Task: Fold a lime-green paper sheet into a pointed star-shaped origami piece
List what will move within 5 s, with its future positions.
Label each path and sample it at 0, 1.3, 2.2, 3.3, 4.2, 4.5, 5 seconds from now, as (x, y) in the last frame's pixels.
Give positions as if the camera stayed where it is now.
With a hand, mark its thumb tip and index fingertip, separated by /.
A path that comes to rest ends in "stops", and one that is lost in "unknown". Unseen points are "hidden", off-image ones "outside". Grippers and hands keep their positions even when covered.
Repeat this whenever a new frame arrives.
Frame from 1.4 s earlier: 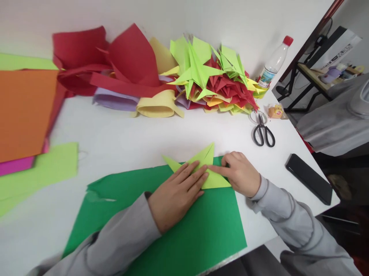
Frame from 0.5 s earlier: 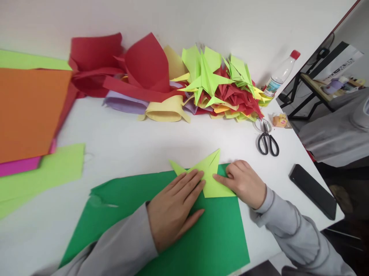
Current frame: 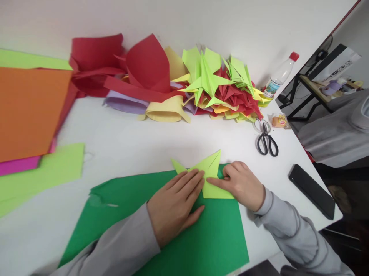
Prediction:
lime-green origami paper: (204, 177) (203, 179) (202, 179) (197, 172) stops
left hand: (203, 202)/(207, 182) (206, 210)/(213, 194) (192, 213)/(206, 204) (204, 210)/(205, 187) (205, 212)/(209, 191) (204, 212)/(209, 192) (199, 204)/(203, 190)
right hand: (220, 181)/(208, 178) (218, 182)/(209, 180) (218, 182)/(210, 180) (240, 175)/(231, 183) (213, 178)/(210, 170) (216, 180)/(208, 183) (211, 193)/(206, 192)

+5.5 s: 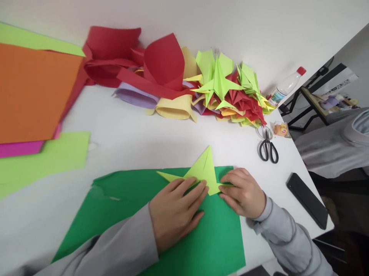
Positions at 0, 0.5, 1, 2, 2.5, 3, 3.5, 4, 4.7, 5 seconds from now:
lime-green origami paper: (202, 175) (194, 168) (194, 168) (194, 168) (194, 167) (195, 166) (196, 165) (196, 172) (199, 176) (200, 177)
left hand: (203, 207)/(210, 191) (203, 206)/(207, 183) (201, 207)/(209, 184) (203, 208)/(209, 184) (205, 211)/(209, 185) (199, 203)/(202, 185) (197, 181)/(199, 180) (195, 186)/(200, 188) (196, 189)/(196, 196) (196, 192)/(192, 203)
right hand: (222, 194)/(219, 191) (226, 183)/(223, 177) (221, 185)/(222, 176) (212, 191)/(213, 177) (215, 184)/(214, 172) (209, 190)/(207, 179) (205, 184)/(204, 181) (206, 189)/(205, 189) (203, 196)/(204, 197) (203, 197)/(204, 201)

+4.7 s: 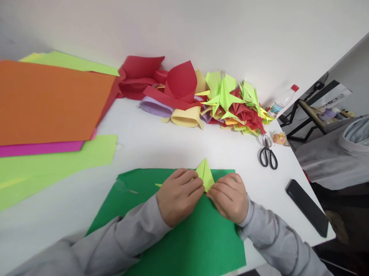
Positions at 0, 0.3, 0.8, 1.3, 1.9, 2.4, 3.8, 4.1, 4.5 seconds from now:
lime-green origami paper: (205, 176) (205, 177) (206, 176) (206, 180) (205, 181) (204, 181) (215, 167) (211, 176) (211, 184)
left hand: (202, 187)/(201, 194) (202, 189)/(197, 200) (202, 188)/(202, 195) (202, 194)/(208, 199) (203, 197)/(205, 204) (203, 198)/(203, 206) (198, 180)/(198, 164) (194, 180)/(198, 162) (195, 193)/(214, 187)
right hand: (208, 193)/(208, 195) (208, 193)/(209, 199) (208, 193)/(209, 196) (209, 197)/(212, 204) (207, 201)/(209, 202) (208, 202)/(211, 202) (235, 177)/(227, 176) (234, 180)/(226, 180) (227, 182)/(218, 178)

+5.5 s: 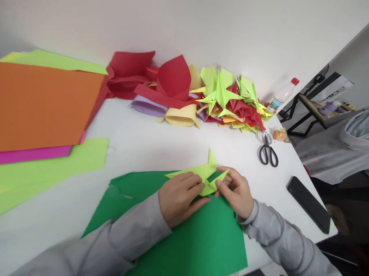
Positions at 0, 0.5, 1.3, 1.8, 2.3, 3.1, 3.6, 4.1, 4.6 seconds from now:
left hand: (209, 198)/(205, 191) (206, 196)/(207, 190) (199, 200)/(207, 197) (199, 193)/(203, 192) (200, 185)/(201, 187) (194, 182)/(197, 188) (193, 181)/(197, 182) (190, 181)/(194, 187) (198, 191)/(201, 185)
right hand: (216, 182)/(215, 172) (218, 190)/(215, 189) (210, 204)/(218, 200) (209, 203)/(213, 191) (212, 196)/(211, 190) (210, 195)/(208, 195) (209, 199)/(206, 196) (212, 194)/(207, 194) (220, 184)/(213, 185)

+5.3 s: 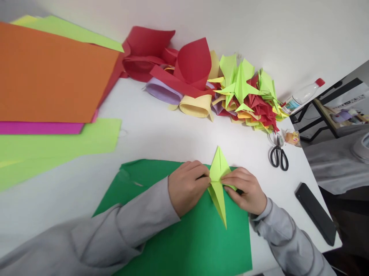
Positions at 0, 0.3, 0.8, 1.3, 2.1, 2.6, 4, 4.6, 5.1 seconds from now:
lime-green origami paper: (218, 179) (218, 176) (220, 170) (220, 170) (220, 167) (221, 170) stops
left hand: (209, 178)/(210, 184) (207, 176)/(208, 179) (205, 173)/(207, 181) (212, 196)/(211, 189) (216, 201)/(215, 184) (216, 203)/(220, 183) (216, 201)/(212, 181) (216, 199)/(215, 175) (215, 198)/(213, 178)
right hand: (227, 186)/(219, 184) (226, 187)/(218, 179) (226, 186)/(216, 172) (226, 186)/(217, 171) (224, 184)/(217, 170) (227, 184)/(219, 170) (226, 182)/(219, 177) stops

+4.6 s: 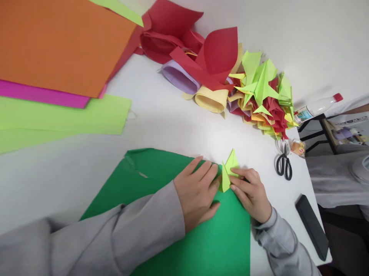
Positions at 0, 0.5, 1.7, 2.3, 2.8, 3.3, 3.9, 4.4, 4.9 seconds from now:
lime-green origami paper: (229, 172) (229, 172) (223, 179) (229, 175) stops
left hand: (221, 201)/(222, 176) (220, 200)/(220, 179) (199, 170)/(214, 168) (218, 203)/(228, 193) (218, 202)/(226, 192) (219, 200)/(221, 191) (214, 195)/(215, 195) (215, 205)/(224, 199) (215, 207)/(223, 194)
right hand: (234, 185)/(225, 178) (233, 185)/(226, 178) (228, 191)/(223, 178) (230, 196)/(228, 178) (232, 197)/(228, 187) stops

